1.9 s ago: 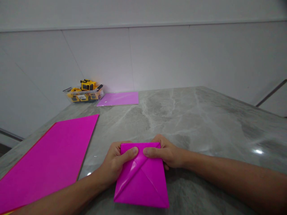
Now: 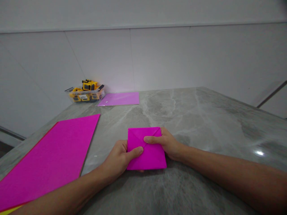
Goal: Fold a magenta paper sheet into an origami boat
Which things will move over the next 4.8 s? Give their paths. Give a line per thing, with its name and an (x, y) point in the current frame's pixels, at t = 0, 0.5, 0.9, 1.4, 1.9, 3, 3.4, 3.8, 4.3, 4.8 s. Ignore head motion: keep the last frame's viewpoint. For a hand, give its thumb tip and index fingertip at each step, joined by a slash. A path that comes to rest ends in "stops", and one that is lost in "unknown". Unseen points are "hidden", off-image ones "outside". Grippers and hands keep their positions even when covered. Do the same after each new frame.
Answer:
folded magenta origami paper: (146, 148) (150, 140) (151, 140) (145, 148) (145, 151) (145, 147) (142, 151) (140, 135) (141, 148) (145, 148)
left hand: (147, 149)/(146, 157) (145, 145)/(142, 168) (145, 152)/(147, 164) (145, 149)/(146, 153) (145, 152)/(147, 154) (144, 145)/(144, 151) (144, 148)/(146, 147) (132, 132)/(131, 133) (139, 141)/(136, 150) (137, 139)/(134, 164)
right hand: (144, 140)/(144, 140) (148, 132)/(147, 131) (150, 132)/(148, 131) (143, 140)/(143, 139) (143, 148)/(143, 143) (145, 138)/(150, 145) (141, 146)/(144, 144) (144, 135)/(145, 134) (141, 148)/(142, 145) (147, 146)/(147, 143)

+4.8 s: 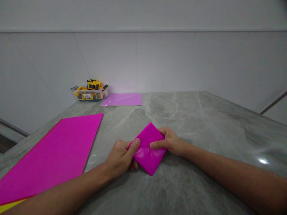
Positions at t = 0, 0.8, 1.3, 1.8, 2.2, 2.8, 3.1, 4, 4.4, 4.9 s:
folded magenta origami paper: (148, 149) (152, 147) (152, 145) (152, 146) (146, 147) (139, 149) (138, 149) (136, 142) (133, 139) (135, 140)
left hand: (140, 140)/(137, 165) (139, 143)/(136, 164) (136, 144)/(134, 161) (134, 146)/(132, 162) (141, 146)/(134, 157) (140, 143)/(138, 149) (142, 143)/(141, 144) (141, 139)/(139, 135) (137, 135)/(133, 134) (139, 136)/(136, 135)
right hand: (151, 147)/(150, 144) (154, 146)/(155, 142) (154, 144)/(156, 141) (154, 145)/(154, 142) (149, 147)/(148, 143) (146, 152)/(147, 152) (146, 152)/(148, 155) (144, 147)/(145, 144) (141, 143)/(159, 159) (145, 146)/(159, 161)

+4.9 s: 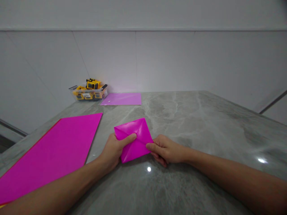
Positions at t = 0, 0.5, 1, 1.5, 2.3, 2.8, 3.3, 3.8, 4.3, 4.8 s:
folded magenta origami paper: (134, 140) (133, 138) (133, 139) (134, 139) (139, 123) (148, 132) (144, 139) (144, 141) (145, 140) (145, 143)
left hand: (138, 136)/(135, 134) (138, 137)/(133, 135) (140, 139)/(137, 136) (131, 129)/(130, 139) (133, 132)/(134, 128) (142, 140)/(144, 134) (138, 137)/(141, 141) (138, 137)/(138, 149) (139, 137)/(139, 149) (137, 135)/(135, 152)
right hand: (145, 146)/(159, 161) (153, 163)/(151, 161) (143, 150)/(156, 163) (146, 147)/(160, 161) (155, 137)/(145, 124) (156, 124)/(152, 126) (151, 132)/(148, 129) (150, 135)/(148, 131) (150, 133)/(149, 132) (152, 137)/(150, 135)

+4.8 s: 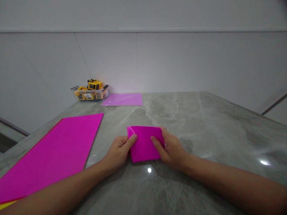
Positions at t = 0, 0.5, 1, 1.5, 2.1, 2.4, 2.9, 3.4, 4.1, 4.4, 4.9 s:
folded magenta origami paper: (146, 143) (140, 162) (140, 135) (142, 143) (142, 139) (143, 140) (144, 143) (142, 140) (147, 133) (147, 134) (147, 135)
left hand: (137, 136)/(136, 152) (141, 141)/(142, 149) (131, 128)/(137, 128) (138, 137)/(140, 134) (142, 141)/(146, 136) (143, 143)/(148, 141) (141, 140)/(145, 133) (145, 153)/(134, 150) (140, 139)/(135, 137) (140, 142)/(132, 145) (140, 141)/(130, 142)
right hand: (153, 138)/(150, 136) (156, 166)/(144, 143) (150, 145)/(140, 139) (146, 160)/(134, 151) (148, 154)/(138, 150) (150, 151)/(142, 150) (146, 163)/(138, 144) (150, 153)/(138, 142) (154, 134)/(144, 130) (152, 137)/(143, 132) (152, 137)/(143, 132)

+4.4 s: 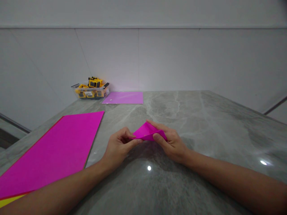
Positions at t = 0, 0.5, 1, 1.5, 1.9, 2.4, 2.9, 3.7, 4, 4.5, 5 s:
left hand: (142, 140)/(134, 143) (141, 139)/(131, 140) (142, 141)/(129, 144) (142, 143)/(142, 145) (139, 138)/(136, 140) (139, 141)/(129, 147) (146, 146)/(146, 141) (139, 138)/(131, 139) (140, 142)/(130, 148) (145, 142)/(145, 130) (140, 137)/(135, 134)
right hand: (154, 136)/(144, 130) (154, 135)/(145, 131) (155, 136)/(145, 131) (155, 138)/(144, 135) (155, 136)/(145, 133) (156, 139)/(149, 140) (154, 143)/(149, 143) (155, 137)/(152, 141) (156, 138)/(152, 141) (153, 140)/(147, 137) (157, 134)/(149, 127)

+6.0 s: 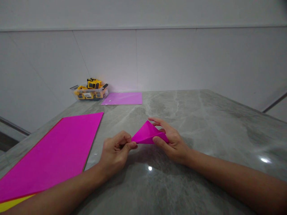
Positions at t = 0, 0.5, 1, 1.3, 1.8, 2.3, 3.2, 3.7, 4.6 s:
folded magenta origami paper: (149, 134) (145, 139) (145, 135) (141, 141) (138, 142) (136, 139) (140, 146) (139, 149) (141, 151)
left hand: (136, 143)/(131, 147) (147, 152)/(140, 156) (139, 142)/(136, 146) (142, 142)/(145, 150) (141, 139)/(142, 149) (138, 139)/(135, 150) (141, 141)/(138, 155) (142, 143)/(140, 162) (142, 144)/(140, 163)
right hand: (154, 139)/(153, 146) (147, 153)/(148, 150) (149, 139)/(155, 147) (146, 147)/(147, 144) (150, 135)/(142, 137) (152, 138)/(148, 144) (153, 146)/(160, 156) (155, 143)/(163, 161) (154, 146)/(164, 167)

